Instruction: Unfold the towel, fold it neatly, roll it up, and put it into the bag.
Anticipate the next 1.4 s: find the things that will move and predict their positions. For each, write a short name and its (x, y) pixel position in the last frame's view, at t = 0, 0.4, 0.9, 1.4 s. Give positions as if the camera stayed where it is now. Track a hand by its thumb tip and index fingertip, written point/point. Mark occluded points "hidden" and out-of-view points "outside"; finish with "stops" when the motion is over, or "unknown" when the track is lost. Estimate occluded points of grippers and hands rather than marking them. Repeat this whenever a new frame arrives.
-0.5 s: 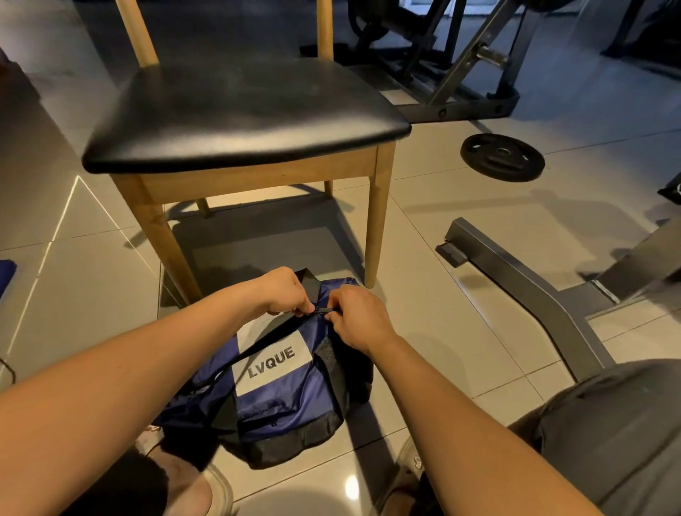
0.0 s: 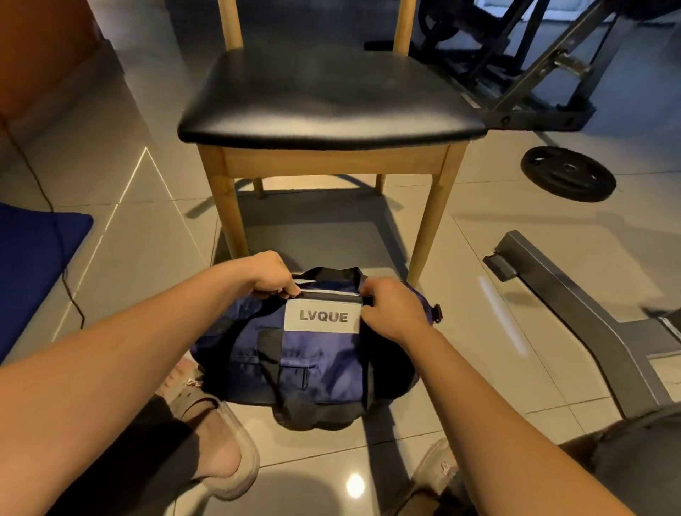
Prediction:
blue LVQUE duffel bag: (314, 351) (318, 350) (311, 348) (324, 326)
left hand: (299, 292)/(290, 296) (262, 291)/(260, 298) (205, 293)/(200, 296) (218, 291)/(214, 292)
right hand: (368, 307)/(360, 299) (318, 298)/(315, 298) (350, 308)/(352, 306) (378, 251)/(383, 252)

